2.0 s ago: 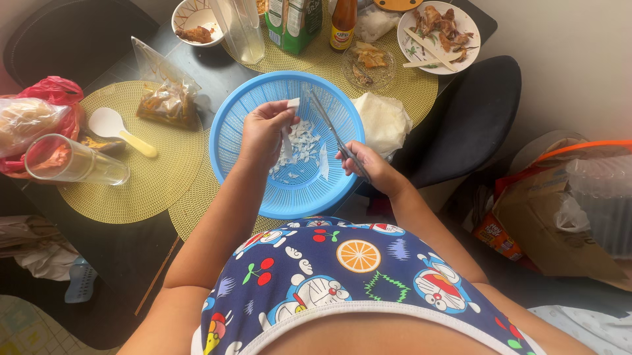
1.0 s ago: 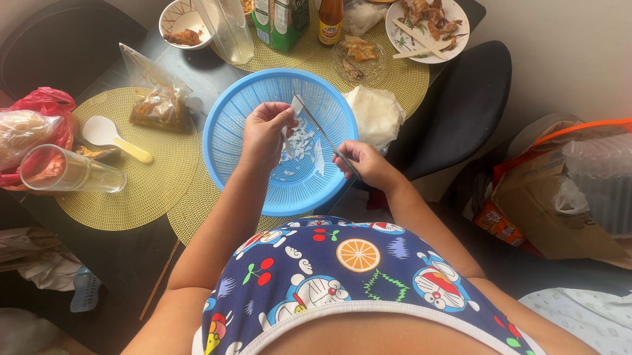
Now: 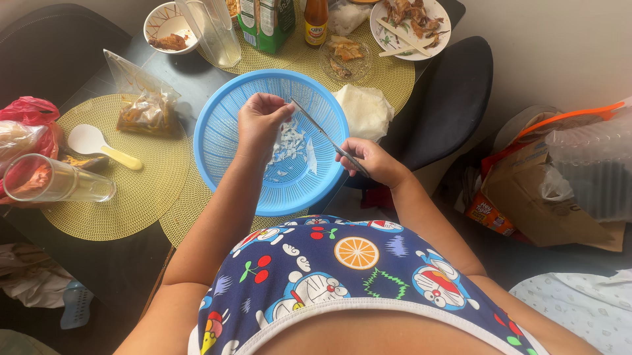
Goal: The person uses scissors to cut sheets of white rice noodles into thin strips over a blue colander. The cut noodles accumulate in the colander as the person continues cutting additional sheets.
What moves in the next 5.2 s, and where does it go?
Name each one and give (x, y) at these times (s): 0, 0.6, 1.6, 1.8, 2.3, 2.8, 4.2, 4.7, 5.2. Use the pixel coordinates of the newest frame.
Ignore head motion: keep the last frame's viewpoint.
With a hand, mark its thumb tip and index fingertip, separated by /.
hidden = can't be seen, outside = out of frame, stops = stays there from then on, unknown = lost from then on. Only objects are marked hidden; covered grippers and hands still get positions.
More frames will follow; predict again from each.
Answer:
metal scissors: (332, 143) (333, 137) (331, 136) (324, 139) (345, 118) (374, 108) (381, 132) (368, 136) (365, 141)
long white rice noodle strip: (288, 110) (292, 104) (282, 110) (287, 107) (296, 105) (316, 116) (323, 103) (323, 97) (329, 104)
left hand: (292, 106)/(282, 103) (290, 104)/(281, 100) (279, 108)/(269, 107) (285, 102)/(274, 105) (292, 108)/(285, 99) (312, 117)/(311, 110) (322, 102)/(310, 93) (321, 96)/(310, 98) (324, 105)/(323, 99)
right hand: (342, 160)/(338, 161) (340, 153)/(335, 157) (342, 153)/(335, 155) (334, 158)/(328, 158) (339, 150)/(361, 146) (365, 134)/(378, 130) (388, 150)/(386, 147) (373, 155)/(368, 156) (373, 155)/(365, 160)

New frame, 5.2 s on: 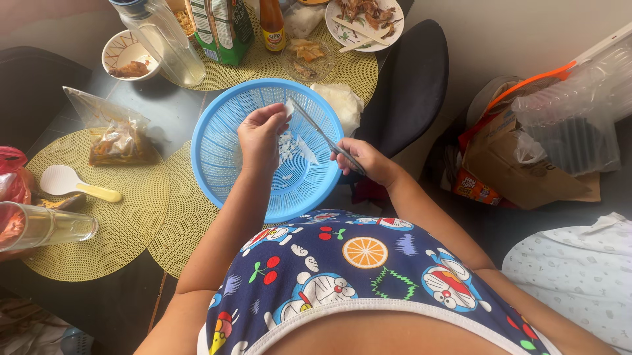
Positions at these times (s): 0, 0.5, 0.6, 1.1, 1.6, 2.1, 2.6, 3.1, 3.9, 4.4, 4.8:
metal scissors: (329, 141) (328, 141) (325, 141) (320, 139) (325, 131) (307, 140) (318, 131) (328, 124) (317, 137) stops
long white rice noodle strip: (287, 110) (280, 109) (281, 107) (275, 111) (265, 111) (274, 109) (270, 110) (267, 113) (268, 105) stops
left hand: (282, 112)/(281, 106) (275, 109)/(266, 110) (276, 108)/(266, 111) (268, 111)/(260, 109) (258, 112)/(248, 98) (267, 111)/(267, 108) (260, 118)/(257, 113) (255, 117)/(252, 114) (259, 112)/(260, 111) stops
right hand: (338, 154)/(332, 160) (337, 155)/(331, 160) (332, 156)/(328, 159) (330, 153)/(324, 155) (334, 145)/(327, 151) (313, 158)/(310, 161) (328, 148)/(325, 148) (340, 140)/(339, 137) (324, 151)/(323, 152) (319, 151)/(321, 155) (321, 150)/(316, 154)

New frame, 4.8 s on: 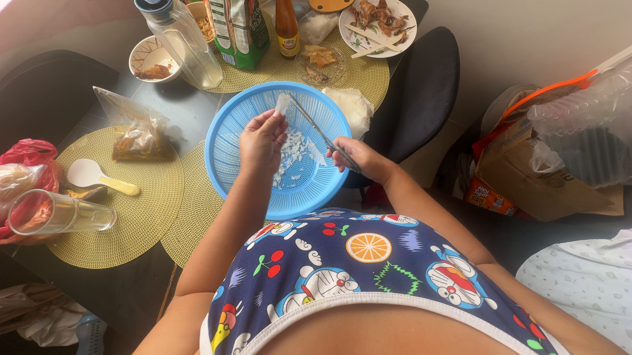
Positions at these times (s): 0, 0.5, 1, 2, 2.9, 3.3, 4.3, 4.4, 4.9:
metal scissors: (327, 139) (330, 137) (338, 137) (324, 144) (325, 149) (321, 153) (321, 145) (323, 132) (361, 139)
long white rice noodle strip: (282, 105) (286, 112) (286, 112) (287, 110) (279, 114) (279, 119) hidden hidden hidden
left hand: (276, 115)/(275, 112) (278, 118)/(279, 117) (278, 115)/(276, 113) (282, 113)/(283, 115) (280, 116)/(269, 115) (277, 117)/(253, 114) (273, 115)/(250, 116) (269, 113)/(253, 114) (312, 151)/(306, 151)
right hand: (334, 152)/(328, 157) (339, 154)/(337, 154) (348, 155)/(345, 155) (333, 162)/(331, 164) (333, 164)/(335, 168) (328, 168)/(331, 169) (334, 151)/(329, 169) (350, 136)/(333, 166) (382, 147)/(364, 168)

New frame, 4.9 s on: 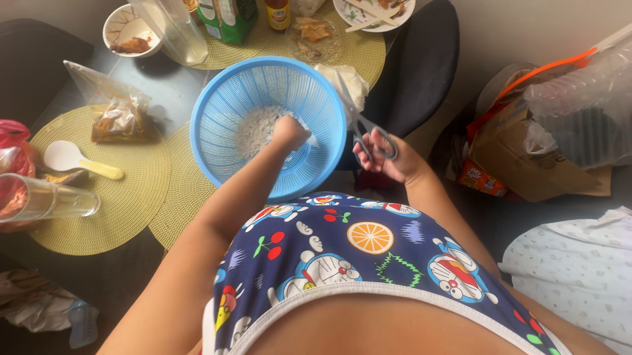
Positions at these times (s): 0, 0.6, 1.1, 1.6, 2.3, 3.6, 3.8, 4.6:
metal scissors: (358, 119) (354, 138) (339, 133) (327, 125) (316, 129) (323, 133) (321, 129) (325, 126)
tapered white rice noodle strip: (310, 138) (306, 112) (291, 86) (279, 98) (271, 108) (270, 101) (267, 95) (272, 101)
left hand: (306, 132)/(299, 133) (308, 123)/(305, 122) (294, 113)/(288, 104) (276, 113)/(273, 102) (265, 114)/(265, 107) (262, 106)/(258, 103) (263, 105)/(261, 101) (259, 105)/(256, 100)
right hand: (380, 129)/(361, 151) (366, 153)/(360, 166) (348, 152)/(341, 152) (336, 139)/(333, 151) (327, 145)/(323, 151) (329, 150)/(329, 151) (331, 144)/(321, 149) (333, 147)/(333, 139)

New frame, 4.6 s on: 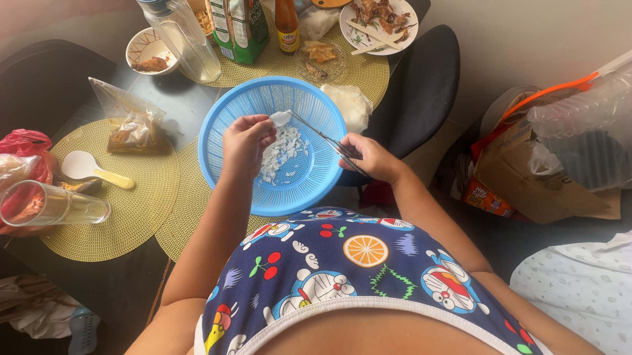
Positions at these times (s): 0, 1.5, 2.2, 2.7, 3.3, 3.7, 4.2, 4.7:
metal scissors: (331, 142) (331, 141) (321, 148) (333, 143) (317, 150) (317, 151) (330, 139) (389, 110)
left hand: (268, 122)/(265, 117) (283, 119)/(275, 116) (284, 119)/(275, 117) (277, 120)/(268, 120) (267, 119)/(251, 124) (266, 119)/(249, 125) (265, 135)/(254, 132) (318, 99)/(315, 91)
right hand: (338, 163)/(339, 155) (341, 156)/(335, 166) (332, 160)/(323, 168) (343, 159)/(337, 159) (328, 167)/(327, 170) (327, 168)/(325, 170) (341, 165)/(349, 156) (371, 137)/(380, 134)

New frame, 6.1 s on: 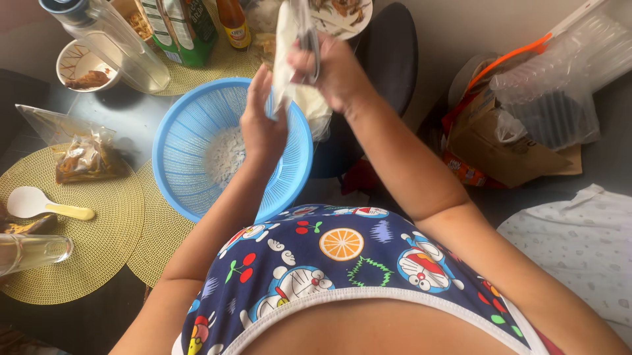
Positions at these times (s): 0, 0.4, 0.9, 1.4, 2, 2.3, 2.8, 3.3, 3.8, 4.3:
metal scissors: (307, 35) (310, 50) (322, 69) (308, 69) (320, 44) (320, 40) (327, 70) (311, 132) (330, 128) (318, 68)
round white rice noodle sheet: (285, 57) (260, 104) (275, 113) (276, 118) (268, 104) (273, 103) (250, 90) (254, 89) (262, 91) (267, 110)
left hand: (286, 98)/(261, 66) (244, 120)/(243, 98) (248, 116)/(261, 103) (234, 106)/(255, 96) (232, 122)/(241, 86) (235, 136)/(216, 79) (237, 102)/(217, 61) (226, 82)/(215, 54) (239, 111)/(233, 84) (254, 117)/(252, 107)
right hand: (294, 59)/(295, 49) (302, 93)/(313, 84) (308, 108)/(315, 92) (302, 109)/(307, 95) (306, 82)/(306, 66) (306, 79)/(308, 64) (337, 109)/(318, 108) (343, 155)/(315, 159) (349, 136)/(314, 150) (313, 107)/(316, 99)

